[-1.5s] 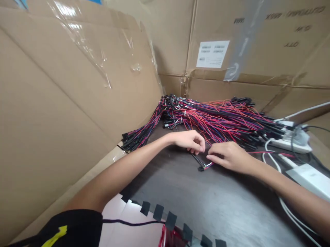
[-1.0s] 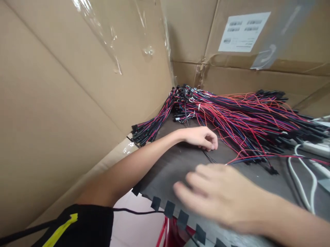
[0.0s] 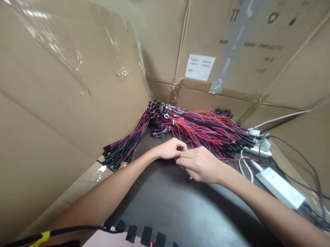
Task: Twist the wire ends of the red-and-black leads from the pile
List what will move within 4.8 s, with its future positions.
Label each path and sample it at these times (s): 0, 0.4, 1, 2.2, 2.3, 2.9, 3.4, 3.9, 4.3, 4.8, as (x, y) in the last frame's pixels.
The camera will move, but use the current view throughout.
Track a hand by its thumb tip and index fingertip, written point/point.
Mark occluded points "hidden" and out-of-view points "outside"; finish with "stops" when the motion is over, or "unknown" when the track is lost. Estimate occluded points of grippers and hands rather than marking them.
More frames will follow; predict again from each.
red-and-black wire lead with connector: (190, 176) (196, 179) (198, 172) (194, 161) (194, 159) (210, 165) (210, 164) (212, 163) (211, 165) (212, 168)
left hand: (179, 156)/(184, 159) (161, 127)/(166, 130) (189, 158)/(186, 162) (163, 160)/(165, 160) (163, 160)/(165, 159) (205, 168)/(206, 161) (208, 166)/(208, 165) (207, 161)/(207, 165) (206, 163)/(204, 168) (209, 170)/(204, 172)
right hand: (186, 165)/(182, 170) (197, 174)/(199, 173) (200, 163)/(199, 167) (233, 195)/(233, 187) (232, 194)/(234, 188) (217, 173)/(221, 177) (217, 168)/(218, 173) (217, 167)/(219, 171) (217, 168)/(217, 171) (216, 170)/(217, 173)

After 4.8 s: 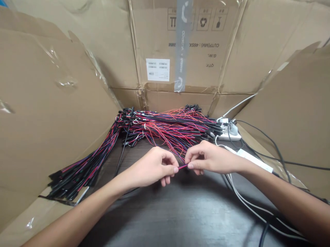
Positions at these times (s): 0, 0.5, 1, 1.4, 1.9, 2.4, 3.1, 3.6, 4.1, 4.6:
red-and-black wire lead with connector: (183, 167) (183, 167) (183, 168) (179, 165) (176, 161) (176, 160) (175, 158) (183, 173) (184, 174) (182, 173)
left hand: (181, 169)/(177, 174) (180, 169)/(176, 173) (179, 169)/(178, 174) (175, 166)/(170, 169) (174, 163)/(168, 167) (174, 163)/(169, 168) (176, 164)/(170, 166) (183, 176)/(180, 180) (183, 177)/(180, 180) (178, 177)/(180, 179)
right hand: (187, 168)/(189, 170) (187, 168)/(189, 172) (187, 170)/(190, 172) (193, 164)/(195, 167) (198, 156)/(202, 158) (205, 146)/(209, 149) (204, 147)/(208, 149) (186, 173)/(188, 178) (190, 175)/(193, 178) (191, 173)/(194, 176)

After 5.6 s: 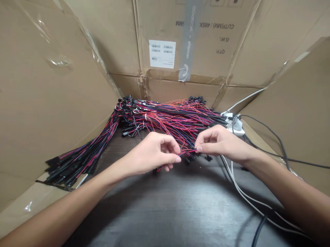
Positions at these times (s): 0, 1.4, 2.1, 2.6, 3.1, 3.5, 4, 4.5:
red-and-black wire lead with connector: (186, 152) (184, 152) (186, 155) (186, 160) (186, 160) (186, 161) (186, 172) (184, 167)
left hand: (181, 160)/(178, 158) (175, 151)/(177, 157) (181, 155)/(181, 164) (184, 160)/(180, 167) (181, 159)/(181, 168) (183, 160)/(182, 169) (182, 172)/(182, 180) (170, 168)/(176, 176)
right hand: (196, 151)/(199, 154) (193, 156)/(197, 158) (193, 157)/(194, 160) (194, 161)/(195, 166) (189, 162)/(191, 166) (189, 164)/(192, 169) (189, 173)/(193, 180) (191, 167)/(195, 173)

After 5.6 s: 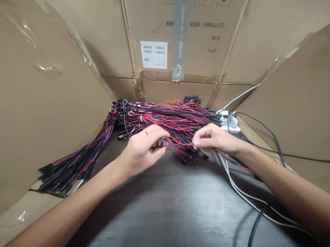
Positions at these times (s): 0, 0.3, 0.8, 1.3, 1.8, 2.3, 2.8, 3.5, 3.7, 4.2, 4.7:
red-and-black wire lead with connector: (183, 145) (184, 144) (182, 140) (182, 143) (181, 144) (181, 144) (181, 153) (181, 160) (179, 161) (180, 169) (180, 167)
left hand: (163, 144)/(168, 139) (169, 142)/(169, 138) (166, 134)/(161, 143) (170, 144)/(169, 142) (165, 140)/(168, 143) (167, 141)/(173, 139) (176, 153)/(179, 155) (180, 161)/(180, 168) (180, 163)/(179, 169) (180, 168)/(178, 174) (177, 168)/(175, 175)
right hand: (193, 146)/(197, 150) (192, 145)/(196, 149) (190, 142)/(195, 148) (189, 144)/(194, 149) (187, 146)/(191, 151) (188, 144)/(191, 151) (184, 152)/(186, 160) (183, 162)/(187, 167) (182, 163)/(184, 167) (186, 172)/(187, 175) (186, 170)/(191, 170)

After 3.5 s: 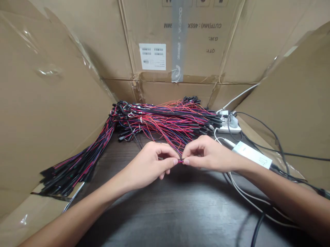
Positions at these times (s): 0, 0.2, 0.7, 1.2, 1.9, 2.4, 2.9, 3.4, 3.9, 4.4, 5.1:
red-and-black wire lead with connector: (181, 161) (179, 162) (180, 170) (181, 168) (180, 163) (181, 162) (178, 172) (175, 172) (173, 173) (173, 174) (176, 173)
left hand: (180, 162)/(181, 169) (180, 164)/(180, 170) (180, 169)/(179, 175) (177, 170)/(175, 177) (172, 168)/(172, 178) (174, 166)/(174, 173) (175, 173)/(175, 182) (171, 176)/(170, 181) (156, 193)/(174, 175) (162, 200)/(173, 182) (172, 174)/(168, 183)
right hand: (183, 163)/(187, 168) (182, 164)/(185, 168) (186, 173)/(187, 176) (186, 171)/(191, 171) (187, 163)/(192, 164) (184, 163)/(185, 166) (183, 172)/(182, 181) (178, 174)/(179, 181) stops

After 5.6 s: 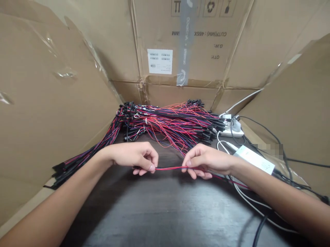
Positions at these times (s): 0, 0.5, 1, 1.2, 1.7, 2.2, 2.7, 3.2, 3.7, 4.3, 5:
red-and-black wire lead with connector: (175, 168) (169, 173) (175, 175) (165, 179) (154, 168) (154, 172) (149, 175) (155, 177) (150, 186) (154, 179) (166, 175)
left hand: (156, 175)/(152, 176) (126, 184)/(128, 179) (189, 172)/(180, 181) (183, 174)/(176, 181) (173, 165)/(167, 168) (175, 167)/(168, 170) (174, 167)/(169, 170) (174, 167)/(171, 170) (180, 174)/(177, 179) (181, 171)/(176, 175) (181, 166)/(174, 170)
right hand: (186, 167)/(184, 172) (194, 168)/(188, 171) (187, 175)/(181, 171) (190, 173)/(183, 169) (200, 156)/(199, 160) (194, 140)/(193, 153) (197, 155)/(198, 155) (193, 155)/(195, 159) (191, 171)/(190, 178) (199, 168)/(204, 173) (219, 153)/(227, 158)

